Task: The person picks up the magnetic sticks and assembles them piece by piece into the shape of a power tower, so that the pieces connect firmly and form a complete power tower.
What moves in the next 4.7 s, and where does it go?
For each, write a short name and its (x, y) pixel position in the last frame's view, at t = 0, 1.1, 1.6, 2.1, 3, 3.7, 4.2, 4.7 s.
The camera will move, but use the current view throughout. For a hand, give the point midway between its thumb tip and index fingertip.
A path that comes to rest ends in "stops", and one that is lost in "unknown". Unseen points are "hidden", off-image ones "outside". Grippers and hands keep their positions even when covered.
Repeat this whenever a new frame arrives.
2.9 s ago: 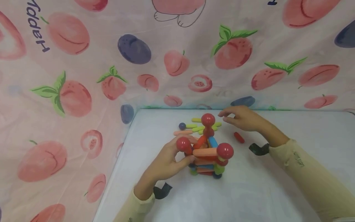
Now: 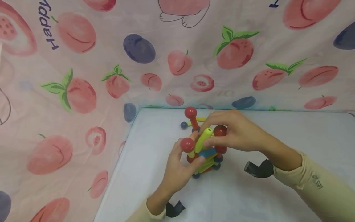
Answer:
magnetic stick and ball tower: (205, 153) (204, 151) (195, 153) (198, 151) (203, 154) (203, 154) (199, 153) (198, 152)
long peach magnetic stick: (194, 135) (193, 135) (194, 132) (200, 132) (207, 127) (207, 131) (212, 135) (208, 148)
long lime magnetic stick: (203, 140) (204, 147) (182, 141) (186, 138) (195, 138) (193, 138) (195, 135) (196, 134)
long lime magnetic stick: (207, 131) (207, 131) (207, 131) (206, 136) (203, 150) (202, 151) (195, 151) (185, 147)
left hand: (201, 146) (199, 148) (178, 138) (192, 148) (199, 151) (198, 152) (191, 149) (186, 141)
right hand: (203, 139) (217, 144) (215, 131) unknown

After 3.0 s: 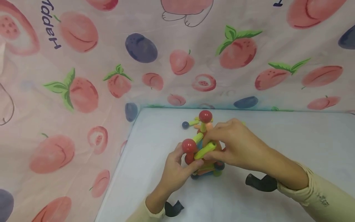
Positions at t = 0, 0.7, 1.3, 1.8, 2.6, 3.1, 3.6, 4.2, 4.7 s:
long peach magnetic stick: (209, 127) (210, 131) (214, 135) (210, 148) (211, 149) (203, 157) (204, 155) hidden hidden
long lime magnetic stick: (197, 138) (196, 138) (197, 135) (198, 134) (201, 133) (200, 128) (203, 129) (211, 148) (216, 152)
long lime magnetic stick: (205, 150) (204, 151) (197, 152) (187, 147) (189, 145) (190, 137) (191, 136) (198, 138) (209, 136)
short lime magnetic stick: hidden hidden hidden (243, 125) (218, 130) (209, 147) (204, 147) (190, 151) (190, 145)
short red magnetic stick: (242, 138) (242, 138) (242, 138) (242, 138) (242, 138) hidden hidden (231, 126) (228, 112)
left hand: (201, 152) (200, 152) (193, 149) (188, 141) (182, 142) (196, 148) (191, 146) (191, 152) (199, 142)
right hand: (204, 156) (218, 149) (229, 140) (244, 127) (218, 130) (207, 152) (212, 152) (229, 125) (226, 115)

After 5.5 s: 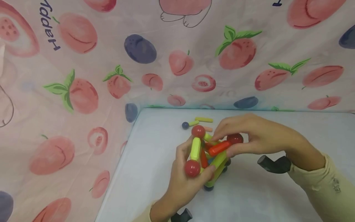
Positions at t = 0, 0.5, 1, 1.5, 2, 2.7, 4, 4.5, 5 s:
magnetic stick and ball tower: (210, 160) (209, 157) (208, 157) (201, 162) (201, 161) (183, 156) (199, 157) (211, 155) (224, 150)
long lime magnetic stick: (218, 161) (213, 156) (211, 158) (199, 161) (188, 163) (178, 143) (195, 142) (206, 141) hidden
long lime magnetic stick: (208, 137) (208, 133) (208, 133) (212, 161) (212, 161) (177, 160) (195, 160) (210, 158) (225, 149)
short lime magnetic stick: (195, 149) (195, 137) (196, 136) (199, 139) (200, 139) (192, 143) (211, 142) (223, 138) (230, 134)
short red magnetic stick: (220, 147) (210, 148) (209, 151) (189, 154) (189, 153) (177, 134) (193, 134) (204, 132) (215, 125)
short lime magnetic stick: (194, 124) (194, 124) (194, 124) (194, 124) (194, 124) hidden hidden (219, 102) (225, 137)
left hand: (206, 151) (202, 142) (204, 143) (192, 141) (199, 159) (177, 154) (193, 153) (204, 153) (221, 143)
right hand: (221, 150) (217, 153) (218, 154) (222, 123) (205, 145) (212, 133) unknown

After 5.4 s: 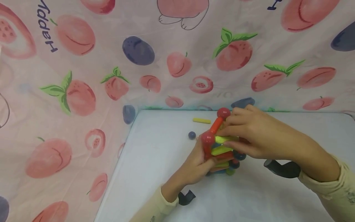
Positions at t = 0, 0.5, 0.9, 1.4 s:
magnetic stick and ball tower: (223, 150) (233, 144) (241, 143) (241, 143)
long lime magnetic stick: (222, 150) (234, 148) (245, 143) (245, 143)
short lime magnetic stick: (234, 130) (242, 125) (256, 121) (257, 122)
short red magnetic stick: (216, 125) (224, 125) (238, 119) (238, 120)
short lime magnetic stick: (224, 139) (237, 139) (248, 133) (249, 133)
left hand: (221, 144) (228, 143) (221, 141) (211, 143)
right hand: (223, 144) (239, 131) (250, 129) (249, 139)

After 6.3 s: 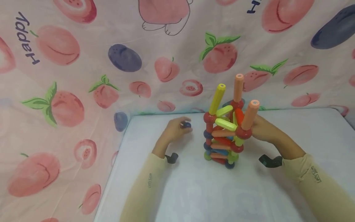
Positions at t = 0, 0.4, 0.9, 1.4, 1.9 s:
long peach magnetic stick: hidden (250, 114) (240, 109) stops
long yellow magnetic stick: hidden (217, 100) (217, 108) (224, 100) hidden
dark blue magnetic ball: (187, 125) (222, 72) (231, 82) (236, 85) (231, 86)
left hand: (192, 124) (225, 75) (238, 87) (236, 93) unknown

